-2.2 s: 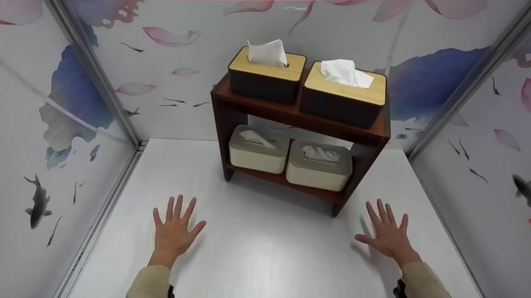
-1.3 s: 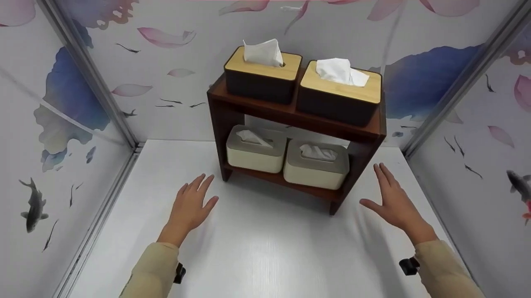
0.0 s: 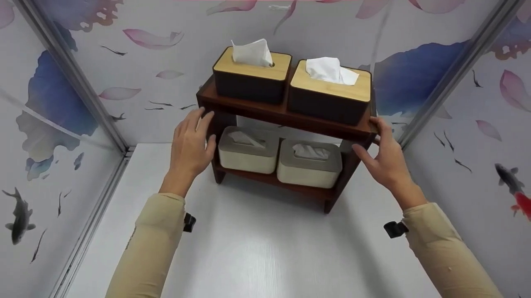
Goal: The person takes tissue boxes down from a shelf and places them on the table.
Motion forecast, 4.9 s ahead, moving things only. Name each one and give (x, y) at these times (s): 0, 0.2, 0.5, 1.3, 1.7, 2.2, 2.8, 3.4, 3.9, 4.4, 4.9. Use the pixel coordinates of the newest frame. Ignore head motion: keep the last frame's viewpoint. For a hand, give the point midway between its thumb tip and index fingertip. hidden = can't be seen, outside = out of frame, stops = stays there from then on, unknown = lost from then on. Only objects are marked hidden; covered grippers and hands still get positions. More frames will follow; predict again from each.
reddish-brown wooden shelf: (282, 122) (282, 122) (282, 120) (280, 117) (275, 117) stops
left hand: (217, 124) (217, 117) (215, 110) (208, 108) (204, 111) (204, 116) (204, 116) (210, 116) (213, 113) (215, 112) unknown
right hand: (364, 133) (365, 131) (365, 131) (359, 122) (355, 118) (351, 110) (351, 109) (353, 108) (352, 94) (327, 79) (313, 66)

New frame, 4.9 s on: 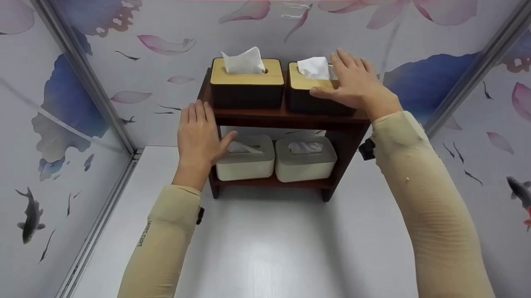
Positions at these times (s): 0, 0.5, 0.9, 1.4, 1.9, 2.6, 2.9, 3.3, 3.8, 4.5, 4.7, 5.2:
black tissue box with bamboo lid: (327, 86) (327, 86) (327, 86) (322, 87) (320, 88) (324, 99) (325, 109) (324, 127) (319, 149) (315, 182) (316, 190) (323, 208)

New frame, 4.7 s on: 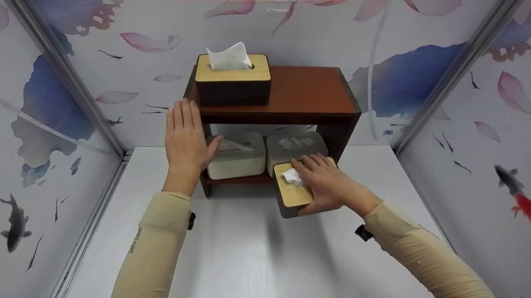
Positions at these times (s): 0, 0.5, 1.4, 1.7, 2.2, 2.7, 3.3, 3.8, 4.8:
black tissue box with bamboo lid: (307, 185) (315, 203) (355, 214) (367, 215) (378, 218) (377, 218) (372, 219) stops
right hand: (298, 186) (306, 203) (345, 213) (358, 214) (368, 217) (369, 217) (370, 218) (365, 217) (323, 204)

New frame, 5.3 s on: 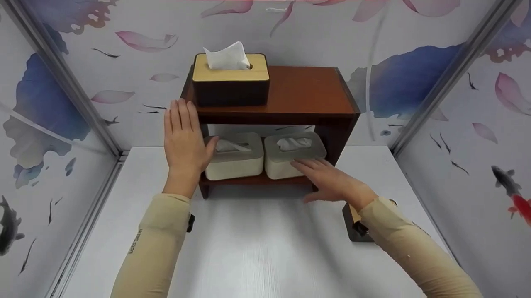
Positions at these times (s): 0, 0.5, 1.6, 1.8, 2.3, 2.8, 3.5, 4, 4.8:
black tissue box with bamboo lid: (231, 79) (231, 79) (231, 79) (231, 79) (231, 79) (230, 79) (233, 81) (249, 91) (263, 122)
right hand: (300, 183) (289, 166) (265, 92) (255, 82) (239, 77) (234, 80) (238, 90) (249, 93) (266, 120)

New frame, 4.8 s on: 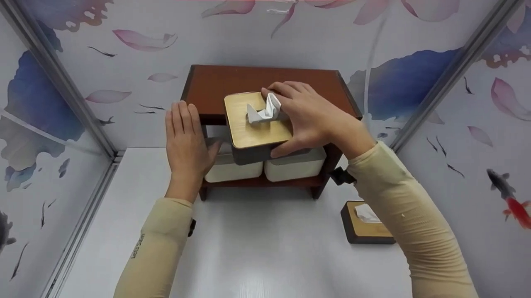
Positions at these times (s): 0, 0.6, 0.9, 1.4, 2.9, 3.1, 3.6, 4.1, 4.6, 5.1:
black tissue box with bamboo lid: (267, 126) (267, 158) (270, 172) (281, 202) (315, 221) (317, 221) stops
right hand: (270, 124) (275, 158) (277, 171) (284, 200) (314, 220) (316, 220) (319, 221) (321, 222) (321, 220) (313, 200)

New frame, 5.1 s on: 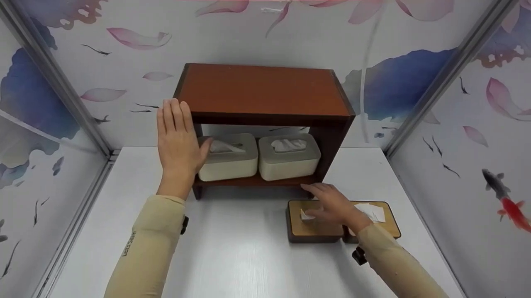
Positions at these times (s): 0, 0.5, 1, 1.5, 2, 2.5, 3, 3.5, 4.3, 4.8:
cream tissue box: (290, 156) (290, 156) (290, 156) (290, 156) (290, 156) (290, 156) (290, 156) (289, 156) (290, 161) (291, 168)
right hand: (307, 199) (294, 182) (285, 161) (280, 154) (278, 152) (280, 153) (280, 154) (280, 154) (281, 160) (282, 168)

